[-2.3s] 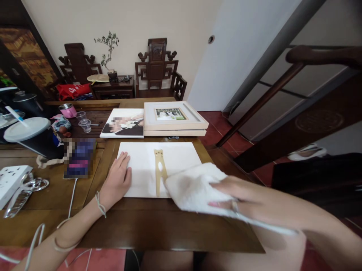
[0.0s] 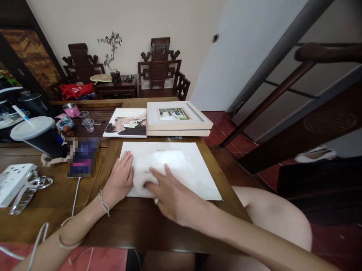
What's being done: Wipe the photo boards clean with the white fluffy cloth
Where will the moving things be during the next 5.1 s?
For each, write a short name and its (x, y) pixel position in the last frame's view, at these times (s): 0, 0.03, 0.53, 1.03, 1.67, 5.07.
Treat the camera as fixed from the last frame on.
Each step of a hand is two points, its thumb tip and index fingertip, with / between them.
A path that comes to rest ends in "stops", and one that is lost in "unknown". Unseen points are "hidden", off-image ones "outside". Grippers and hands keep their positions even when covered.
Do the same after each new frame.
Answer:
white fluffy cloth: (161, 169) (161, 175) (156, 150) (147, 186) (151, 146) (210, 200)
left hand: (132, 167)/(136, 155) (132, 167)/(136, 155) (130, 163)/(132, 151) (118, 153)/(126, 148) (134, 166)/(129, 153) (134, 168)/(135, 155)
right hand: (158, 196)/(146, 196) (159, 204)/(146, 203) (150, 162)/(140, 160) (152, 204)/(145, 211) (137, 145)/(138, 150) (227, 219)/(219, 216)

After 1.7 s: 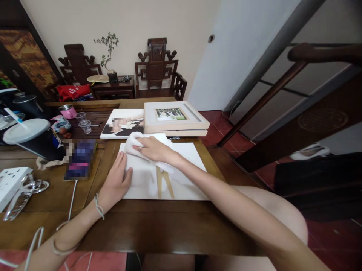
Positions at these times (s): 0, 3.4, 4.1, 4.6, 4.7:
white fluffy cloth: (148, 147) (208, 201) (192, 155) (204, 169) (193, 156)
left hand: (132, 168)/(127, 154) (132, 169)/(133, 157) stops
right hand: (135, 146)/(135, 152) (225, 220)/(217, 217) (192, 167)/(186, 167) (196, 163)/(196, 167) (183, 148)/(181, 154)

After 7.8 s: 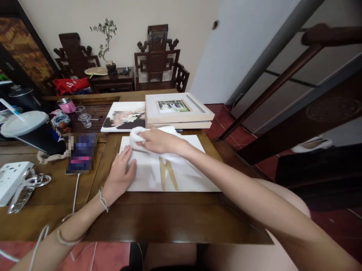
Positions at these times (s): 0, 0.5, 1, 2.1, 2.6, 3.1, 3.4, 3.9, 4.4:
white fluffy cloth: (154, 142) (178, 137) (211, 179) (196, 147) (216, 194) (194, 138) (186, 163) (191, 143) (172, 174)
right hand: (138, 143)/(139, 147) (164, 128)/(164, 132) (218, 190)/(214, 192) (193, 149)/(194, 155) (239, 215)/(216, 208) (188, 130)/(186, 137) (190, 186)/(175, 187) (180, 140)/(176, 145) (188, 193)/(169, 192)

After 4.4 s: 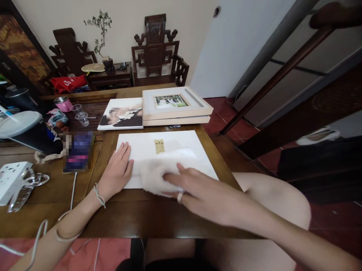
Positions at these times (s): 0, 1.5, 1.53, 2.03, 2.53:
white fluffy cloth: (167, 172) (158, 142) (158, 141) (148, 171) (136, 138)
left hand: (133, 161)/(132, 146) (132, 160)/(133, 147) (131, 160)/(132, 147) (116, 146)/(124, 141) (132, 159)/(133, 146)
right hand: (182, 190)/(163, 189) (159, 158)/(150, 160) (157, 157)/(148, 158) (153, 185)/(146, 192) (122, 131)/(122, 133)

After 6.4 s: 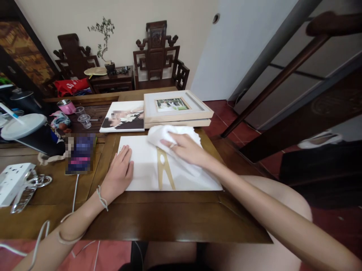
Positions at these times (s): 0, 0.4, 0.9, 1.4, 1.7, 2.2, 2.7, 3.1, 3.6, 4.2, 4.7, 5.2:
white fluffy cloth: (173, 142) (168, 183) (160, 144) (158, 159) (145, 148) (152, 146) (163, 137) (208, 174) (186, 136) (203, 162) (168, 164) (165, 136)
right hand: (165, 142)/(161, 146) (177, 212)/(159, 214) (153, 160)/(142, 156) (161, 178)/(148, 177) (136, 168)/(126, 162) (143, 149)/(142, 153) (149, 130)/(148, 131) (224, 193)/(204, 186) (183, 138)/(183, 144) (208, 169)/(207, 177) (170, 190)/(154, 188) (159, 146)/(151, 147)

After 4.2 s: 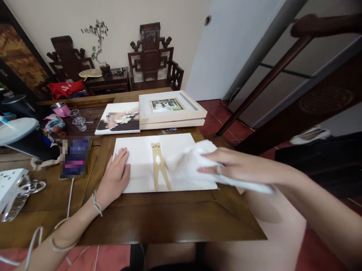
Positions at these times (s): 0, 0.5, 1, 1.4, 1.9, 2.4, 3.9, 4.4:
white fluffy cloth: (197, 162) (163, 165) (160, 137) (159, 169) (151, 141) (161, 165) (212, 185) (216, 132)
wedding photo board with white back and gold stand: (160, 162) (160, 162) (160, 162) (160, 162) (160, 162) (160, 162) (152, 180) hidden
left hand: (129, 165)/(132, 153) (129, 166)/(130, 152) (129, 165)/(131, 152) (128, 166)/(131, 152) (118, 153)/(118, 142) (109, 151)/(115, 144) (104, 252)/(118, 230) unknown
right hand: (201, 168)/(201, 176) (166, 191)/(149, 189) (154, 147)/(146, 148) (161, 201)/(146, 200) (138, 152)/(130, 150) (176, 175)/(171, 179) (177, 156)/(174, 153) (212, 160)/(225, 172)

